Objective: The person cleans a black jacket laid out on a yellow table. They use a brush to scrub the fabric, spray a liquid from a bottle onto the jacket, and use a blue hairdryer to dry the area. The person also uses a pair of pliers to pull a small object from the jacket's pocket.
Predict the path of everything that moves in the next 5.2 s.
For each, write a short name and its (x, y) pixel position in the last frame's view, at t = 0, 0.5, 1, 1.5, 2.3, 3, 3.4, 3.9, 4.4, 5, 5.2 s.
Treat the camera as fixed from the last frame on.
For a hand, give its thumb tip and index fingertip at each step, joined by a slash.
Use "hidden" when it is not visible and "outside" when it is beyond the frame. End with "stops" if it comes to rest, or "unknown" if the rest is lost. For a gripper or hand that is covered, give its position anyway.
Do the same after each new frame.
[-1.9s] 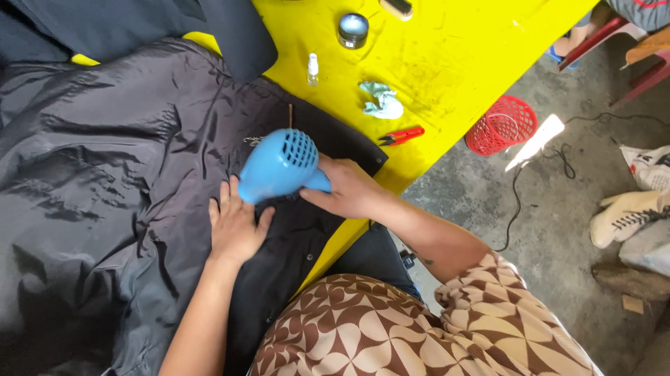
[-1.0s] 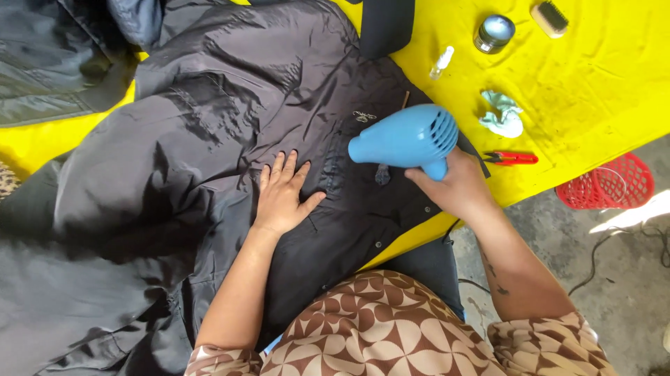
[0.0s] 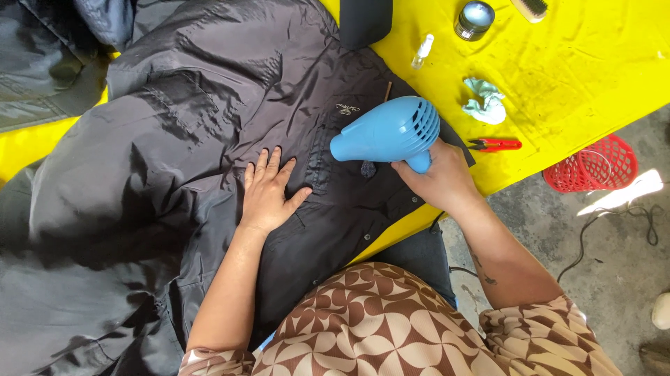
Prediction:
blue hairdryer: (392, 133) (392, 132) (398, 119) (415, 126) (361, 132) (378, 114) (420, 72) (430, 94) (390, 136) (398, 107) (380, 139)
left hand: (310, 191)/(293, 161) (311, 191)/(293, 162) (350, 190)/(333, 155) (344, 216)/(325, 178) (295, 213)/(271, 184) (293, 213)/(269, 180) (280, 205)/(255, 176) (282, 205)/(262, 178) (283, 206)/(266, 180) (283, 206)/(272, 184) (268, 200)/(255, 182)
right hand: (394, 159)/(405, 144) (396, 161)/(407, 146) (402, 155)/(419, 134) (419, 158)/(432, 141) (374, 162)/(385, 140) (390, 153)/(399, 133) (415, 114)/(435, 97) (429, 134)/(440, 123) (400, 164)/(416, 157) (399, 146)/(415, 129) (385, 174)/(400, 162)

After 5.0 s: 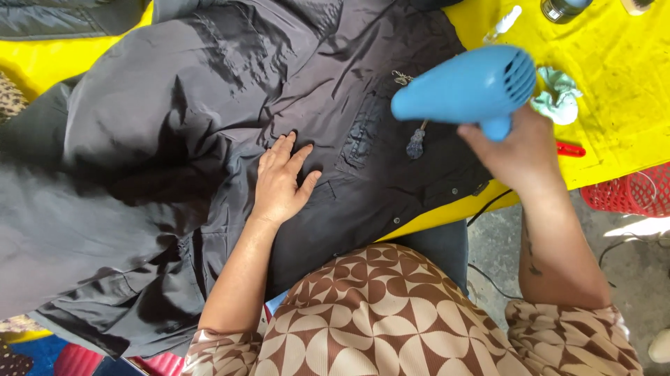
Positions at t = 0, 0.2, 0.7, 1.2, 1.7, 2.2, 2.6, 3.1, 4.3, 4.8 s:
blue hairdryer: (471, 88) (439, 121) (440, 138) (456, 115) (466, 108) (497, 112) (509, 121) (468, 136) (460, 134) (652, 72)
left hand: (318, 173)/(309, 148) (302, 164)/(293, 143) (266, 149)/(262, 136) (267, 149)/(261, 135) (269, 150)/(263, 137) (366, 186)/(359, 145) (343, 121)/(335, 93) (224, 136)/(229, 124) (232, 142)/(235, 132) (252, 155)/(238, 142)
right hand: (462, 132)/(483, 116) (438, 160)/(456, 150) (444, 172)/(458, 166) (455, 151)/(478, 132) (463, 146)/(484, 127) (484, 154)/(501, 133) (490, 163)/(510, 158) (463, 171)/(479, 166) (463, 172)/(473, 162) (578, 121)/(598, 109)

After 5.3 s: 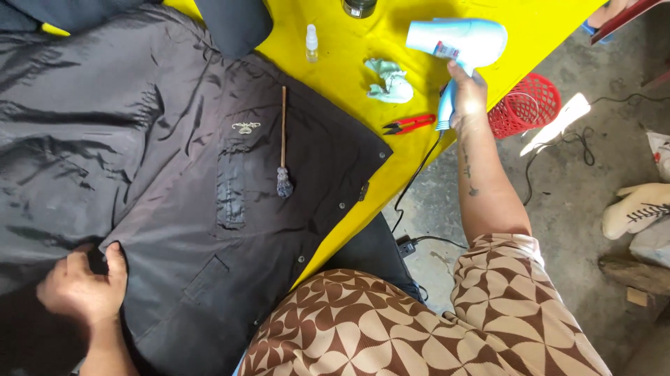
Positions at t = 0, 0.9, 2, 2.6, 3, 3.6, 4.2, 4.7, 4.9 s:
blue hairdryer: (461, 44) (441, 40) (427, 54) stops
small clear spray bottle: (311, 43) (311, 43) (311, 43) (296, 158) (261, 212) (250, 201) (255, 177) (255, 139) (253, 131)
left hand: (114, 244)/(90, 247) (98, 238)/(91, 255) (114, 251)/(100, 257) stops
right hand: (450, 62)/(454, 65) (436, 61)/(446, 71) (308, 67)/(322, 44) (296, 170)/(281, 142) (263, 220)/(238, 190) (244, 203)/(226, 194) (249, 180)/(233, 165) (246, 147)/(235, 127) (245, 141)/(234, 116)

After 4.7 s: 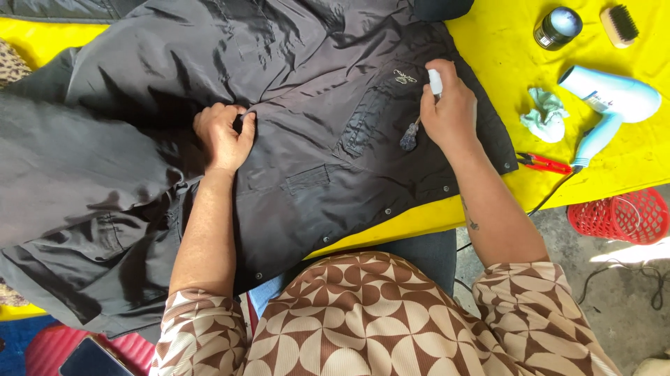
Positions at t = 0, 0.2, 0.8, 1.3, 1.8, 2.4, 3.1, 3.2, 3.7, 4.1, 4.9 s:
small clear spray bottle: (435, 84) (437, 76) (436, 76) (390, 120) (375, 139) (502, 60) (519, 56) (521, 56) (505, 64) stops
wooden stick brush with blue cloth tip: (417, 123) (417, 123) (417, 123) (417, 123) (417, 123) (417, 123) (417, 123) (417, 123) (417, 123) (417, 123) (390, 98)
left hand: (251, 115)/(244, 115) (251, 115)/(243, 116) (252, 115)/(244, 115) (252, 118)/(242, 115) (252, 118)/(243, 114) (252, 114)/(244, 114) (251, 116)/(242, 114) (251, 116)/(242, 115) (251, 119)/(241, 117) (252, 119)/(241, 117) (349, 151)/(335, 116)
right hand: (423, 86)/(429, 64) (425, 81)/(433, 54) (424, 80)/(432, 56) (381, 124)/(374, 100) (366, 139)/(357, 122) (491, 55)/(493, 39) (495, 64)/(512, 49) (495, 65)/(514, 56) (489, 76)/(506, 64) (490, 80)/(516, 68) (354, 141)/(358, 130)

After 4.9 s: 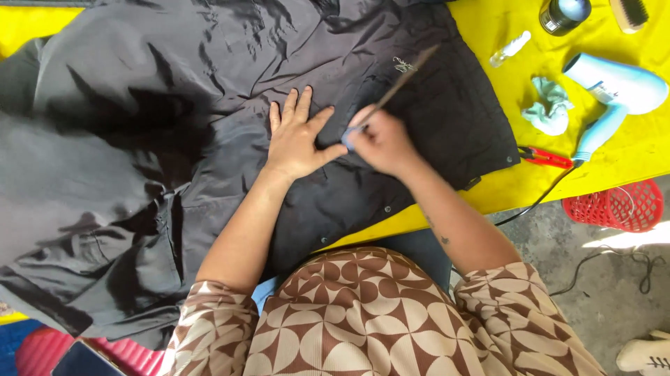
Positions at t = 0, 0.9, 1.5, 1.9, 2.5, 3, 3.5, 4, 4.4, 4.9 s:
wooden stick brush with blue cloth tip: (389, 94) (418, 80) (411, 112) (415, 76) (415, 103) (379, 87) (385, 90) (374, 83) (384, 133) (397, 130)
left hand: (345, 147)/(330, 109) (347, 151)/(329, 105) (329, 133)/(328, 108) (332, 137)/(325, 109) (331, 142)/(326, 113) stops
right hand: (350, 136)/(354, 124) (364, 102)/(378, 95) (356, 126)/(370, 121) (364, 78)/(379, 78) (353, 99)/(367, 95) (361, 95)/(367, 86) (365, 93)/(373, 95) (359, 89)/(363, 80) (345, 130)/(347, 118) (346, 131)/(352, 120)

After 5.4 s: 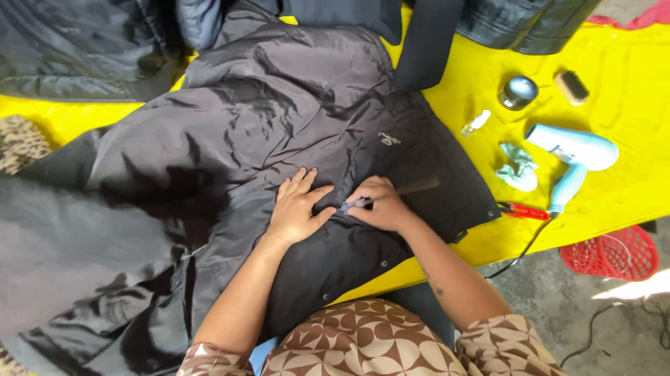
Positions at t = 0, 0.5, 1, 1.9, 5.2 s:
wooden stick brush with blue cloth tip: (389, 194) (411, 156) (415, 143) (364, 154) (389, 170)
right hand: (349, 205)/(348, 198) (360, 171)/(362, 162) (366, 151)/(371, 144) (351, 159)/(358, 150) (348, 191)/(352, 185)

